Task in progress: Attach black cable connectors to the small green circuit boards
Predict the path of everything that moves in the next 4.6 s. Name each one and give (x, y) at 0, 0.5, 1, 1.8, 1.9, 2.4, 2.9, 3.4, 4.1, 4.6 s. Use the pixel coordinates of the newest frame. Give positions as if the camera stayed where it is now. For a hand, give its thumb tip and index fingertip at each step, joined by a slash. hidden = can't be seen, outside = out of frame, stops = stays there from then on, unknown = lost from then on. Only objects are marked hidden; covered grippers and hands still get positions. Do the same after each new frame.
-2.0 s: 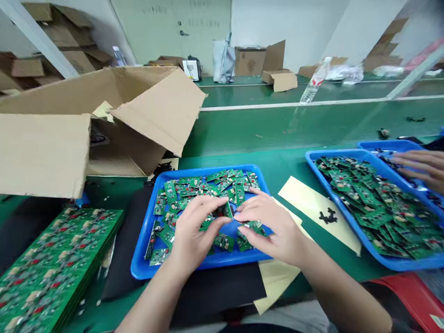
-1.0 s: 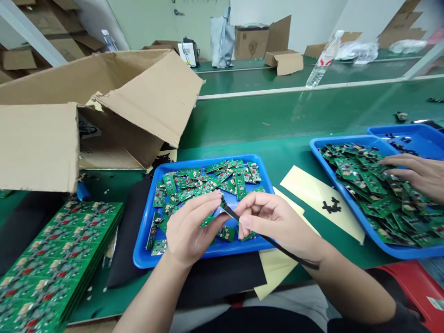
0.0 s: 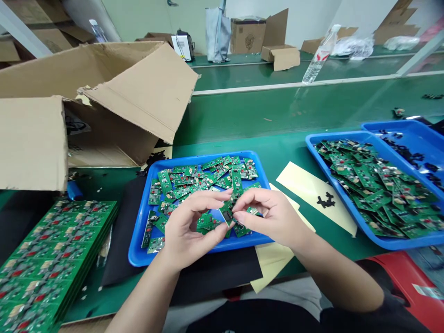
small green circuit board: (226, 214) (220, 208) (221, 208) (232, 221) (230, 221) (231, 210) (231, 209) (238, 220) (222, 223) (230, 230)
long thin black strip: (234, 219) (233, 210) (233, 210) (235, 211) (236, 211) (237, 211) (254, 211) (246, 206) (236, 200) (240, 209)
left hand: (228, 226)/(225, 211) (222, 211)/(220, 214) (219, 214)/(222, 219) (223, 226)/(228, 231) (222, 224)/(227, 230) (239, 226)/(232, 199) (231, 219)/(227, 197) (231, 215)/(234, 200) (229, 202)/(235, 214) (240, 214)/(242, 217)
right hand: (236, 218)/(235, 217) (238, 213)/(237, 215) (238, 214)/(243, 217) (237, 214)/(242, 216) (236, 216)/(239, 217) (236, 211)/(237, 216) (240, 209)/(235, 213) (244, 202)/(236, 202) (245, 197)/(239, 203) (251, 199)/(231, 192)

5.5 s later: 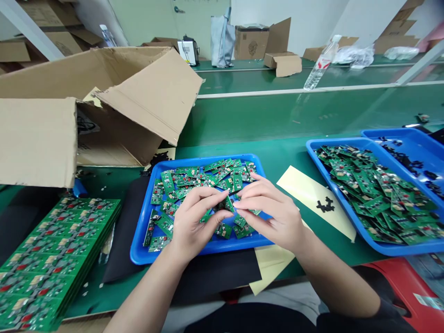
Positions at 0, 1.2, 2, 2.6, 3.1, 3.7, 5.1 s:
long thin black strip: hidden (264, 238) (258, 247) (259, 249) (264, 241) hidden hidden
left hand: (231, 213)/(234, 194) (232, 216)/(227, 201) (226, 208)/(237, 194) (227, 208)/(232, 196) (229, 209)/(234, 199) (230, 216)/(238, 213) (227, 206)/(229, 205)
right hand: (243, 209)/(235, 213) (233, 214)/(227, 205) (235, 205)/(232, 212) (236, 204)/(233, 209) (237, 206)/(235, 210) (233, 211)/(233, 219) (379, 180)/(401, 178)

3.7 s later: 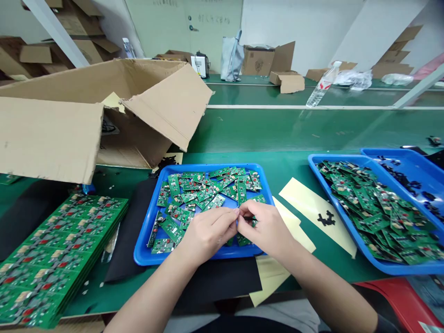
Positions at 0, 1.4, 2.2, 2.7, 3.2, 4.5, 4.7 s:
small green circuit board: hidden hidden (240, 217) (233, 213) (223, 218) stops
long thin black strip: hidden hidden (270, 182) (267, 216) (246, 220) (243, 231) (244, 229)
left hand: (236, 221)/(244, 218) (233, 212)/(234, 211) (230, 226)/(238, 216) (238, 221)/(235, 204) (243, 211)/(237, 207) (242, 215)/(237, 214) (244, 213)/(237, 213)
right hand: (239, 217)/(238, 225) (380, 196)/(401, 196) (261, 185)/(262, 182) (255, 197)/(250, 193) (258, 222)/(243, 208) (252, 203)/(247, 206) (244, 217)/(245, 226)

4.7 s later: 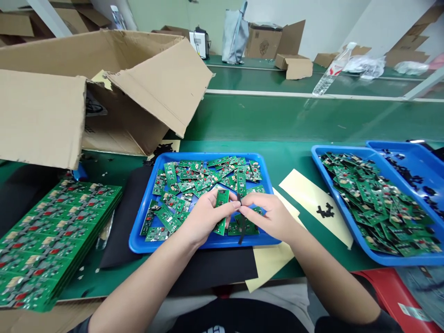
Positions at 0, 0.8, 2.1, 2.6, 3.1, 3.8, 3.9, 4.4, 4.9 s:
small green circuit board: (221, 211) (226, 212) (231, 216) (234, 213) (237, 214) (237, 209) (237, 209) (241, 205) (238, 200)
long thin black strip: (241, 220) (264, 224) (264, 234) (269, 229) (261, 217) (254, 184) (261, 181) hidden hidden
left hand: (243, 204)/(235, 203) (233, 202)/(243, 200) (240, 201)/(242, 216) (242, 199)/(242, 218) (244, 202)/(242, 224) (243, 201)/(254, 209) (246, 208)/(255, 200) (248, 216)/(252, 196) (240, 205)/(245, 190)
right hand: (242, 208)/(243, 217) (254, 205)/(255, 215) (246, 207)/(249, 216) (251, 202)/(252, 212) (250, 200)/(249, 207) (256, 201)/(257, 170) (255, 200)/(256, 173) (259, 203)/(254, 186) (254, 204)/(250, 202)

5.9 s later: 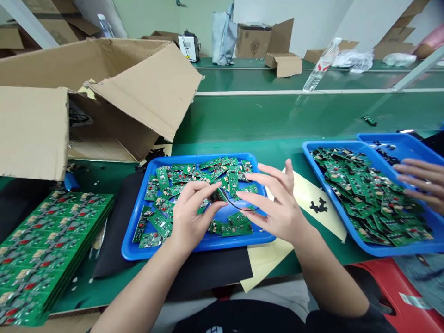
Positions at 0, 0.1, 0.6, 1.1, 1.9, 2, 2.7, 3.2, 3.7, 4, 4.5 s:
small green circuit board: (217, 195) (208, 192) (225, 206) (230, 208) (237, 215) (238, 215) (232, 221) (227, 224) (232, 205) (229, 206) (225, 208)
long thin black strip: (237, 205) (240, 207) (243, 218) (265, 234) (256, 231) (260, 231) (243, 200) (248, 209) (253, 218) (256, 225) (266, 236)
left hand: (223, 201)/(223, 185) (218, 196)/(216, 181) (228, 206)/(231, 197) (235, 216)/(235, 199) (234, 217)/(243, 200) (235, 219)/(245, 201) (231, 214)/(244, 221) (236, 213)/(232, 230) (231, 213)/(239, 196) (231, 213)/(239, 202) (219, 207)/(226, 210)
right hand: (244, 204)/(239, 200) (250, 203)/(243, 192) (238, 216)/(228, 200) (238, 216)/(231, 205) (245, 207)/(243, 212) (245, 205)/(243, 210) (248, 202)/(244, 206) (247, 201)/(237, 209) (287, 184)/(289, 163) (248, 205)/(237, 195) (243, 216)/(232, 200)

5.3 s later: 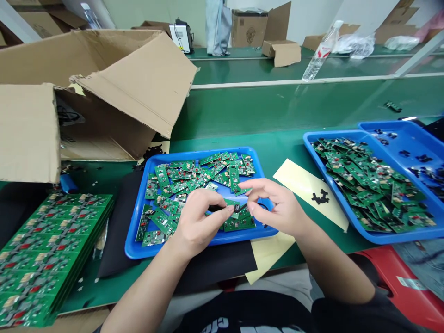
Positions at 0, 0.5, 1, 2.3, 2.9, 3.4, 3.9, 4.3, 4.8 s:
small green circuit board: (230, 205) (233, 217) (233, 209) (232, 200) (235, 205) (239, 212) (238, 190) (225, 193) (300, 174)
long thin black strip: (258, 217) (247, 214) (262, 224) (235, 200) hidden hidden (267, 191) (293, 193) (325, 195)
left hand: (228, 209)/(234, 212) (233, 221)/(239, 228) (234, 210)/(234, 195) (235, 206)/(234, 190) (230, 206)/(240, 193) (233, 211)/(243, 202) (218, 200)/(226, 191) (208, 190)/(212, 182) (228, 202)/(229, 181)
right hand: (249, 206)/(238, 189) (247, 213)/(233, 202) (241, 213)/(242, 211) (241, 203)/(239, 206) (239, 203)/(239, 210) (240, 208)/(243, 215) (249, 193)/(256, 192) (232, 207)/(242, 187) (314, 178)/(327, 177)

